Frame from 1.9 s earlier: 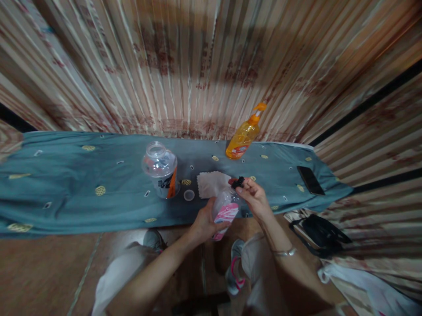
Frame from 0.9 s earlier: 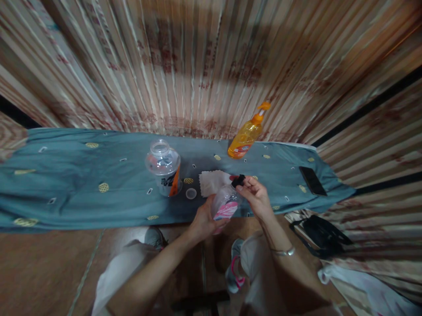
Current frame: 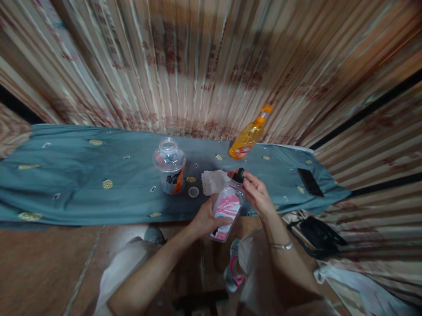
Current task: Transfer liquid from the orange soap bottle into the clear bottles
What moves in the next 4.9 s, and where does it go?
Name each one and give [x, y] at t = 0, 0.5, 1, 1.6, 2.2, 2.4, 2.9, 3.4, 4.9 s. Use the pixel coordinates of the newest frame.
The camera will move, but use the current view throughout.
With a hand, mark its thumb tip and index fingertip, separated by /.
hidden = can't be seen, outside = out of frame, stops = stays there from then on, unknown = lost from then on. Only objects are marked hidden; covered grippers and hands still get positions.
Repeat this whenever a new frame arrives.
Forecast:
small clear bottle with pink label: [227, 210] [229, 210] [229, 208] [231, 209] [232, 213] [231, 211] [223, 206] [215, 197] hidden
black bottle cap: [239, 176] [244, 176] [242, 177] [252, 170] [213, 180] [201, 180] [196, 180] stops
left hand: [237, 221]/[226, 201] [237, 221]/[228, 202] [235, 221]/[226, 201] [236, 224]/[228, 201] [236, 232]/[229, 205] [235, 231]/[228, 202] [226, 225]/[219, 198] [222, 212]/[210, 191] [184, 197]/[168, 185]
right hand: [242, 180]/[235, 174] [244, 180]/[237, 179] [243, 182]/[239, 178] [254, 174]/[247, 169] [209, 185]/[213, 180] [197, 185]/[202, 178] [191, 185]/[192, 179] unknown

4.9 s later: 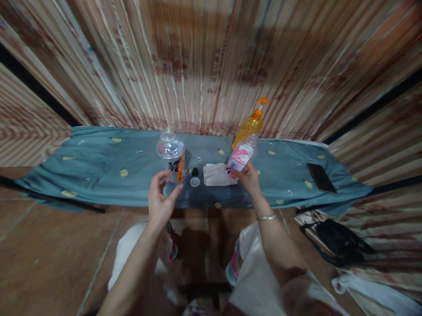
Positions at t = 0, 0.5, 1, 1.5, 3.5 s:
large clear bottle with orange and black label: [171, 158] [171, 157] [172, 156] [168, 148] [187, 143]
left hand: [182, 182]/[170, 172] [186, 176]/[160, 161] [185, 175]/[169, 165] [184, 175]/[168, 163] [176, 158]/[175, 154]

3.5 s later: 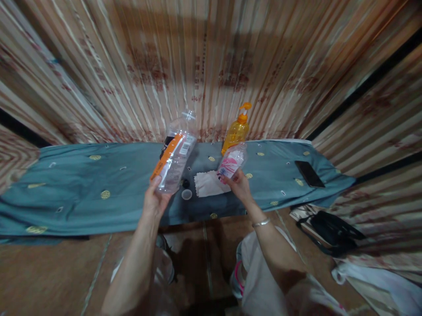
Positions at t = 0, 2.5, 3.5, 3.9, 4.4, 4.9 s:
small clear bottle with pink label: hidden [225, 164] [218, 166] [218, 167] [217, 168] [215, 169]
large clear bottle with orange and black label: [174, 156] [176, 160] [171, 163] [165, 165] [163, 167] [163, 169]
left hand: [163, 175]/[162, 169] [146, 164]/[157, 162] [142, 165]/[148, 164] [134, 167]/[143, 165] [132, 168]/[139, 166] [129, 171]/[137, 168]

